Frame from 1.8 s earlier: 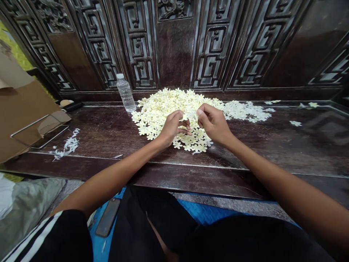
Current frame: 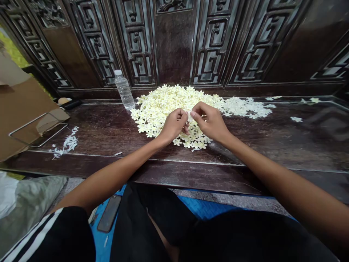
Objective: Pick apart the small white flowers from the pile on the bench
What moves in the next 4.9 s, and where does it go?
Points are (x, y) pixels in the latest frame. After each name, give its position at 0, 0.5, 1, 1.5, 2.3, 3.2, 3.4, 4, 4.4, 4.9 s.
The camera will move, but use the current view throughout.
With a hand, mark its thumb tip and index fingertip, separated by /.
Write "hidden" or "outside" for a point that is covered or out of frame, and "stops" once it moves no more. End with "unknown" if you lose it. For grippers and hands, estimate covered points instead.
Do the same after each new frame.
small white flower: (189, 115) (188, 114) (189, 113) (185, 117) (189, 113) (190, 112) (189, 112) (207, 116) (198, 123) (190, 113)
small white flower: hidden hidden hidden hidden hidden hidden hidden (183, 117) (190, 123) (177, 113)
left hand: (191, 112)/(187, 119) (186, 108)/(184, 116) (187, 110)/(184, 117) (182, 113)/(183, 114) (189, 112)/(182, 117) (190, 111)/(188, 115) (188, 113)/(186, 116) (197, 116)/(193, 119) (197, 128)/(198, 125) (194, 111)/(188, 118)
right hand: (188, 112)/(194, 116) (194, 116)/(196, 112) (187, 110)/(194, 117) (186, 115)/(192, 120) (189, 114)/(195, 120) (193, 108)/(195, 118) (192, 109)/(194, 119) (218, 102)/(206, 103) (207, 103)/(194, 107) (189, 110)/(191, 115)

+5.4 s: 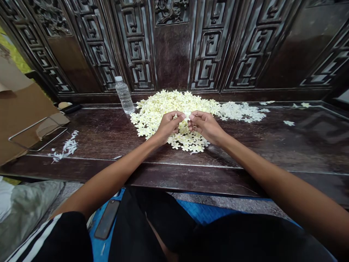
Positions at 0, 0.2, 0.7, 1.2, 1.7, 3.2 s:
left hand: (190, 115)/(185, 118) (188, 115)/(184, 119) (187, 114)/(182, 123) (186, 114)/(184, 122) (182, 111)/(181, 120) (116, 202)/(114, 214)
right hand: (189, 116)/(190, 120) (188, 116)/(190, 119) (193, 110)/(192, 121) (192, 110)/(193, 121) (188, 115)/(190, 120) (190, 121)/(190, 124)

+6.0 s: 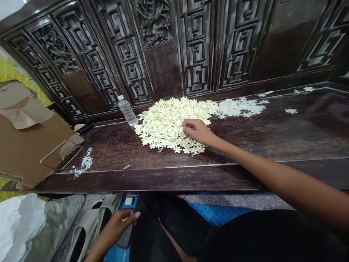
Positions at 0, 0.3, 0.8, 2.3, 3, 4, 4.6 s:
small white flower: (182, 129) (182, 128) (185, 121) (182, 121) (217, 110) hidden hidden
small white flower: hidden hidden hidden hidden (170, 126) (167, 123) (161, 168)
right hand: (185, 130)/(185, 132) (185, 128)/(186, 131) (189, 122)/(190, 126) (180, 123)/(183, 120) (215, 104)/(221, 98) (246, 102)/(246, 92) (242, 257)/(230, 253)

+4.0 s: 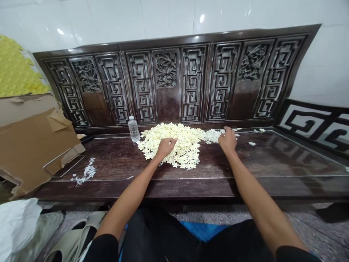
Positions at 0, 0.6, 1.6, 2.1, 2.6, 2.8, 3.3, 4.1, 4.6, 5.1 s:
small white flower: (170, 143) (164, 177) (169, 259) (176, 183) (181, 175) (188, 180) (190, 183) (192, 190) (188, 167) (185, 172)
left hand: (178, 138)/(169, 146) (173, 172)/(172, 177) (174, 237)/(173, 243) (175, 168)/(179, 173) (177, 168)/(184, 169) (184, 180)/(186, 180) (189, 186)/(189, 187) (190, 189)/(190, 191) (188, 169)/(187, 168) (185, 171)/(185, 178)
right hand: (223, 135)/(223, 128) (223, 252)/(214, 250) (192, 257)/(183, 245) (183, 186)/(178, 179) (185, 177)/(183, 176) (192, 181)/(191, 181) (193, 185)/(191, 185) (195, 188)/(194, 192) (189, 168)/(192, 173) (187, 171)/(188, 176)

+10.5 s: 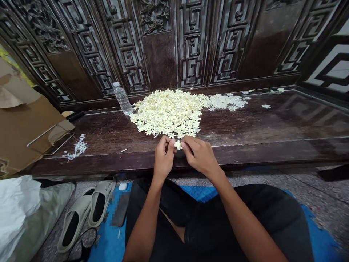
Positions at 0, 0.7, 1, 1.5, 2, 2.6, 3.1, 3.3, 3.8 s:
left hand: (175, 138)/(172, 147) (175, 141)/(174, 149) (178, 142)/(175, 149) (180, 143)/(178, 150) (178, 139)/(176, 147) (180, 141)/(179, 148) stops
right hand: (182, 143)/(183, 147) (180, 147)/(182, 152) (178, 149)/(183, 153) (185, 146)/(185, 152) (198, 131)/(198, 130) (185, 140)/(183, 141) (182, 142)/(183, 144) stops

